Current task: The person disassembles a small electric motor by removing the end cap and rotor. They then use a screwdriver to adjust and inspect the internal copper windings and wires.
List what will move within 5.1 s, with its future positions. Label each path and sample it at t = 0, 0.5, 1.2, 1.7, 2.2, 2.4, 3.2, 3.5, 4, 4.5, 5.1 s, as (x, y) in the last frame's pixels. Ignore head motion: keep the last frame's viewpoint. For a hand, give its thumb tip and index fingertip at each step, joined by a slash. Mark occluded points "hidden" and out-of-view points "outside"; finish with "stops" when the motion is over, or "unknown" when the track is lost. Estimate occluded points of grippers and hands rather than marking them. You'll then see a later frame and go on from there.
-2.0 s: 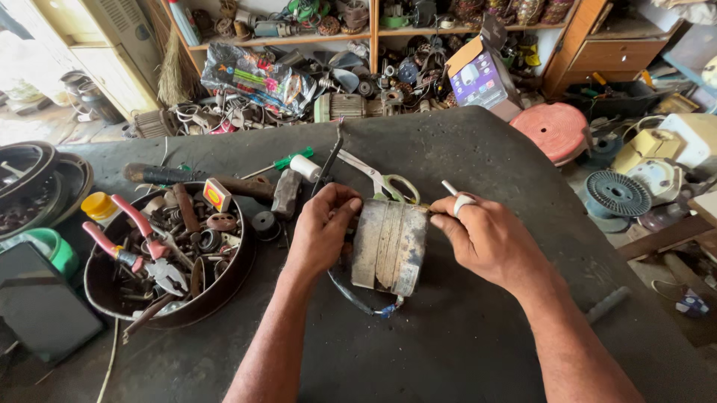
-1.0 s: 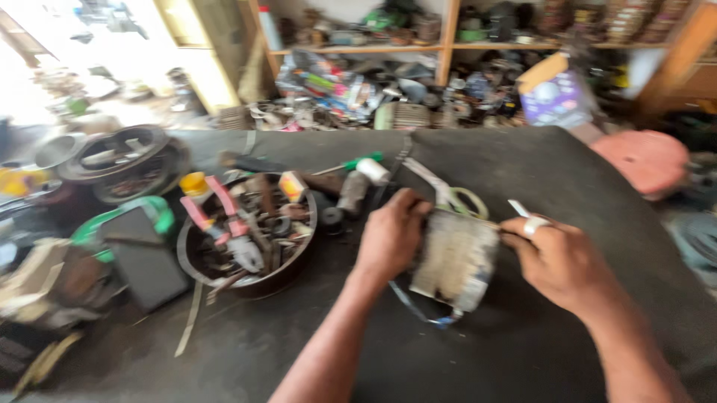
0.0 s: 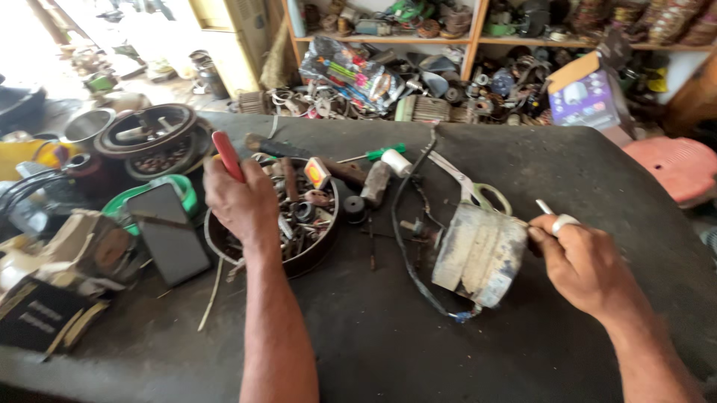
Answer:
red-handled pliers: (230, 162) (368, 195) (389, 200) (357, 193) (367, 201) (367, 185) (430, 173) (437, 181) (425, 186) (439, 232) (426, 225)
left hand: (245, 162)/(235, 166) (362, 185)/(364, 176) (382, 211)/(365, 205) (297, 144)/(323, 167) (348, 165)/(361, 169) (361, 162)/(373, 146) (439, 207)/(459, 145) (441, 211)/(469, 165) (442, 203)/(427, 158) (437, 225)/(456, 190) (433, 224)/(447, 186)
right hand: (537, 229)/(535, 227) (536, 228)/(532, 225) (538, 226)/(531, 225) (536, 226)/(531, 225) (533, 225)/(527, 226) (535, 226)/(528, 226) (532, 233)/(528, 233) (532, 234)/(528, 233) (528, 239)/(526, 234) (534, 245)/(531, 239) (529, 240)/(529, 228)

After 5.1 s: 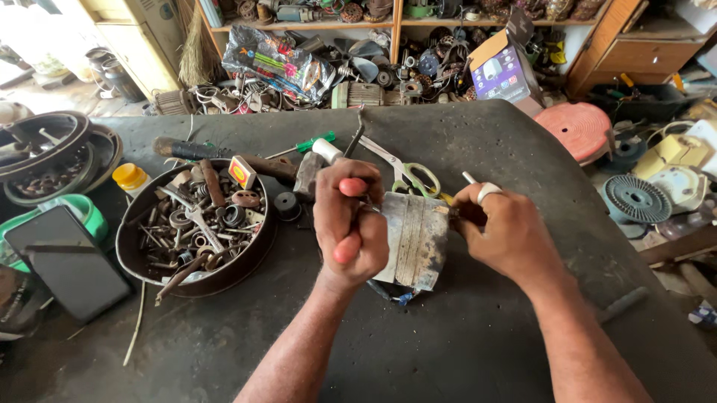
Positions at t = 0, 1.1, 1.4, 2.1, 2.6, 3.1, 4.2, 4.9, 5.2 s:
red-handled pliers: (351, 215) (358, 221) (354, 222) (367, 222) (356, 221) (294, 173) (146, 240) stops
left hand: (361, 212)/(368, 172) (362, 215)/(370, 173) (361, 216)/(369, 175) (365, 215)/(373, 176) (364, 220)/(371, 179) (301, 174)/(271, 153) (328, 166)/(318, 154) (288, 158)/(300, 174) (328, 161)/(339, 171)
right hand: (459, 215)/(458, 203) (469, 216)/(454, 206) (457, 210)/(455, 202) (456, 216)/(457, 206) (464, 216)/(459, 212) (461, 214)/(462, 206) (458, 212)/(459, 204) (465, 202)/(470, 196) (460, 199)/(468, 190)

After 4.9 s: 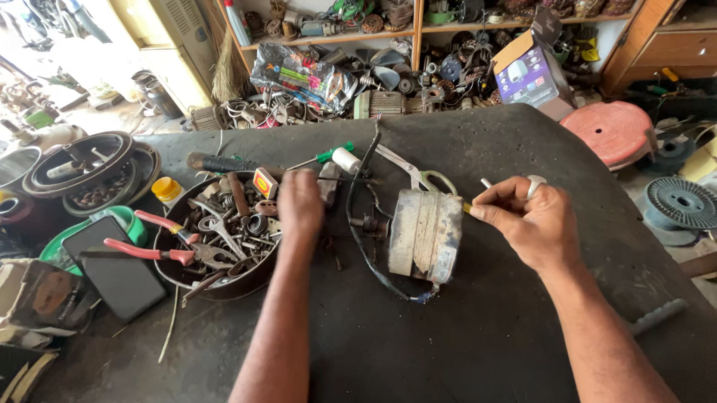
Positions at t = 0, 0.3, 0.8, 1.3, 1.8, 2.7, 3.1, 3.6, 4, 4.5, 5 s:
long thin bolt: hidden (397, 187) (423, 191) (438, 185) (452, 181) (466, 199) (467, 204) (466, 207) (438, 207) (426, 182) hidden
left hand: (303, 168)/(315, 182) (340, 170)/(351, 179) (372, 174)/(380, 179) (388, 178)/(392, 177) (409, 187)/(409, 177) (421, 211)/(428, 205) (426, 212)/(429, 207) (420, 213)/(432, 210) (415, 210)/(427, 205) (386, 188)/(391, 180) (319, 215)/(338, 197)
right hand: (476, 207)/(481, 201) (468, 204)/(475, 195) (465, 209)/(470, 201) (485, 197)/(486, 186) (512, 171)/(506, 182) (525, 190)/(520, 188) (518, 191)/(517, 207) (518, 201)/(516, 218) (503, 191)/(507, 210) (475, 206)/(482, 232) (482, 190)/(494, 208)

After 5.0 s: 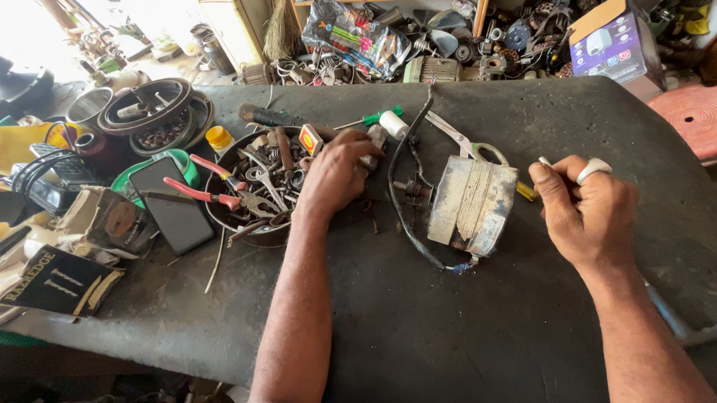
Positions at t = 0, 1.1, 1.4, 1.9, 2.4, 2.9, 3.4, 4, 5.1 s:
red-handled pliers: (230, 193) (230, 193) (230, 193) (230, 193) (230, 193) (205, 178) (198, 123) (580, 212) (587, 171)
left hand: (355, 173)/(377, 157) (357, 195)/(354, 188) (348, 183)/(346, 181) (338, 133)/(333, 128) (399, 163)/(388, 154) (264, 163)/(235, 158) (242, 130)/(241, 115) (525, 259)/(533, 247) (446, 246)/(434, 152)
right hand: (534, 162)/(544, 184) (558, 155)/(573, 176) (582, 152)/(593, 170) (595, 151)/(626, 137) (570, 180)/(585, 176) (552, 185)/(563, 181) (569, 163)/(576, 162) outside/(537, 201) (609, 156)/(576, 150)

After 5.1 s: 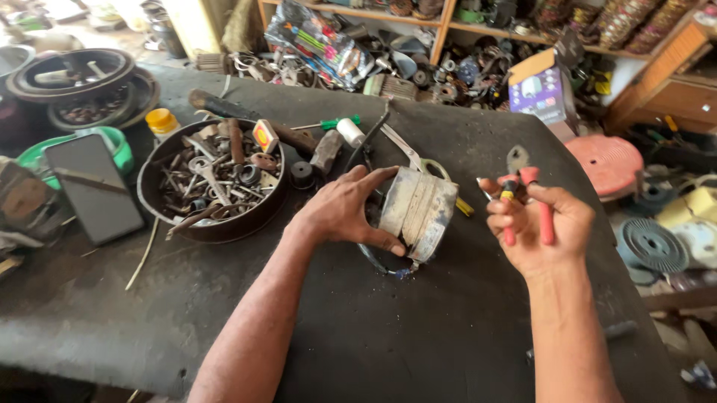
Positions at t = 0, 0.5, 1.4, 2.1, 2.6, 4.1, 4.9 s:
small electric motor body: (418, 214) (438, 239) (471, 262) (434, 234) (453, 250) (454, 248) (417, 209)
red-handled pliers: (521, 196) (520, 183) (512, 191) (492, 215) (492, 215) (492, 215) (516, 175)
left hand: (395, 257)/(391, 167) (395, 266)/(451, 199) (481, 311)/(461, 204) (431, 286)/(453, 184) (434, 296)/(481, 216) (440, 289)/(454, 193) (420, 242)/(398, 164)
right hand: (539, 186)/(513, 178) (499, 200)/(519, 162) (503, 205)/(500, 197) (505, 215)/(502, 220) (512, 281)/(497, 255) (499, 262)/(504, 231) (523, 198)/(511, 193)

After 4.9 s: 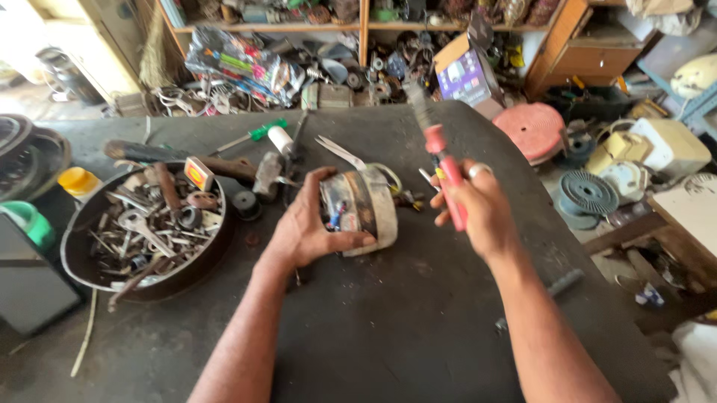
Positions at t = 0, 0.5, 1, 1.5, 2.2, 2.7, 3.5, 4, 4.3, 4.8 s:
small electric motor body: (357, 209) (353, 211) (354, 209) (349, 209) (348, 207) (343, 212) (344, 209) (345, 208) (344, 207) (347, 215)
motor end cap with rotor: hidden hidden hidden (380, 205) (380, 203) (376, 207) (380, 204) (384, 202) (427, 193) (446, 194)
red-handled pliers: (439, 157) (424, 229) (413, 227) (430, 227) (434, 218) (444, 157) (450, 170) stops
left hand: (366, 242)/(329, 169) (361, 244)/(326, 168) (362, 248)/(328, 168) (358, 247)/(325, 168) (355, 246)/(322, 167) (357, 247)/(322, 167) (355, 247)/(327, 162) (353, 243)/(327, 154) (353, 244)/(329, 157) (348, 259)/(329, 169)
right hand: (450, 177)/(440, 174) (426, 270)/(427, 251) (423, 260)/(430, 266) (438, 275)/(439, 256) (444, 255)/(443, 255) (456, 171)/(470, 178) (398, 185)/(393, 198) (405, 183)/(400, 194) (458, 170)/(447, 173) (484, 178)/(478, 195)

